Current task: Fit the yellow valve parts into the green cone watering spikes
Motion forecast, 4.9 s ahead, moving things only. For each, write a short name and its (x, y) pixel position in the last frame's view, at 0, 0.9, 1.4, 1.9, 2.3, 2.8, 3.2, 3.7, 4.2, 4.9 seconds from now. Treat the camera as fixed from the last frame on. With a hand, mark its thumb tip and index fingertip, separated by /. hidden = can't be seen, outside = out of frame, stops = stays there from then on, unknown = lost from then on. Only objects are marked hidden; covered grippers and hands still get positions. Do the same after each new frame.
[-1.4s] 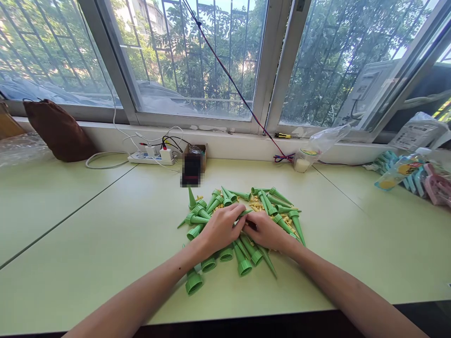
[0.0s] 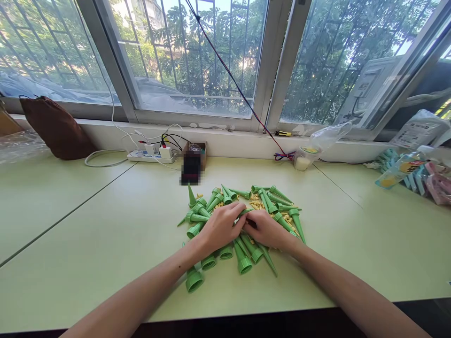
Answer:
green cone watering spike: (242, 213) (242, 213) (238, 209) (233, 206) (233, 205) (230, 201) (230, 200) (234, 204) stops
left hand: (244, 214)/(244, 218) (243, 215)/(244, 219) (241, 209)/(242, 213) (238, 204)/(237, 211) (238, 204)/(236, 211) (236, 199)/(233, 208) (237, 199)/(235, 206) (240, 204)/(237, 212) (242, 205)/(240, 210) (242, 205)/(241, 210)
right hand: (245, 224)/(253, 229) (244, 221)/(248, 229) (243, 221)/(244, 222) (245, 230)/(245, 226) (246, 225)/(246, 225) (249, 207)/(243, 211) (248, 208)/(240, 210) (246, 208)/(240, 210) (247, 207)/(243, 215) (247, 208)/(243, 214)

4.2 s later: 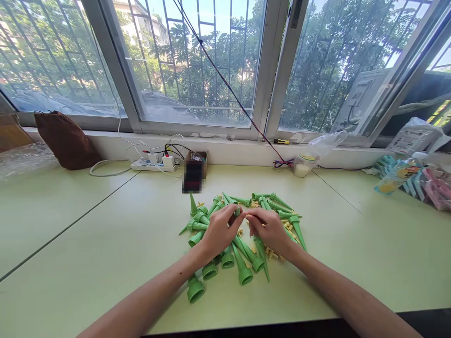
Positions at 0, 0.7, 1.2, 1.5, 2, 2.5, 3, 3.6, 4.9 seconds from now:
right hand: (248, 215)/(244, 223) (248, 216)/(244, 222) (247, 217)/(245, 221) (246, 218)/(244, 217) (247, 216)/(244, 221) (247, 217)/(247, 225) (246, 217)/(243, 219) (246, 219)/(243, 222) (247, 218)/(253, 230)

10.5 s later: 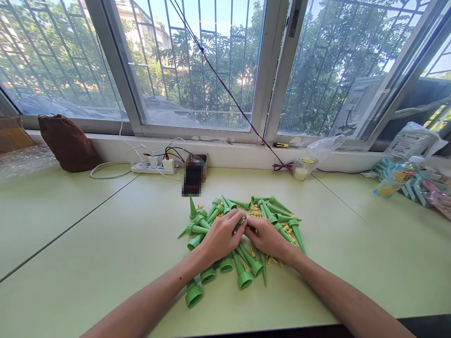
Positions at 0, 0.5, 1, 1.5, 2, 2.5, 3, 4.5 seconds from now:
left hand: (244, 222)/(248, 224) (244, 223)/(249, 224) (244, 223)/(249, 225) (244, 221)/(246, 223) (243, 221)/(243, 222) (241, 222)/(238, 229) (240, 225)/(242, 223) (233, 223)/(236, 226)

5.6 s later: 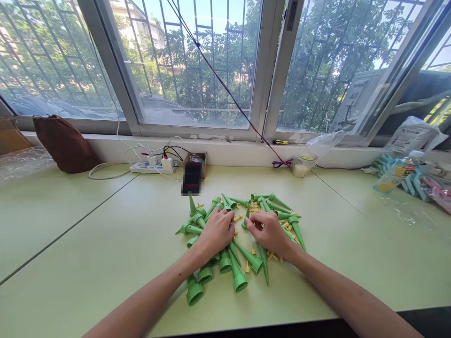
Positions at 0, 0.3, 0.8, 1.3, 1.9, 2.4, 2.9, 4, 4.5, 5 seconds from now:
left hand: (231, 223)/(233, 228) (232, 222)/(233, 229) (231, 224)/(232, 230) (232, 225)/(232, 227) (233, 225)/(232, 228) (232, 224)/(233, 227) (234, 221)/(235, 225) (243, 217)/(244, 219) (243, 219)/(246, 220) (243, 220)/(246, 221)

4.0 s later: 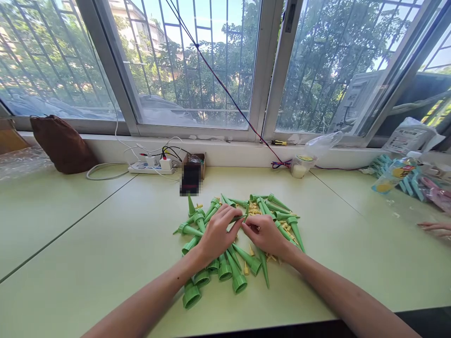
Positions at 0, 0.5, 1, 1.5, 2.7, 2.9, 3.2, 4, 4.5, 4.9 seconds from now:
green cone watering spike: (247, 213) (247, 213) (247, 213) (247, 213) (247, 213) (247, 213) (244, 213) (239, 212) (219, 197) (223, 199)
left hand: (241, 217)/(243, 220) (241, 220)/(245, 221) (242, 221)/(244, 222) (242, 222)/(245, 222) (239, 220)/(239, 217) (236, 220)/(237, 215) (233, 216)/(229, 214) (243, 214)/(244, 216) (226, 198)/(225, 206) (230, 200)/(225, 211)
right hand: (243, 224)/(254, 235) (245, 225)/(254, 236) (245, 226)/(254, 235) (246, 227)/(254, 235) (241, 227)/(243, 232) (240, 230)/(247, 236) (239, 236)/(240, 236) (239, 229)/(243, 229) (244, 221)/(240, 218) (244, 226)/(242, 227)

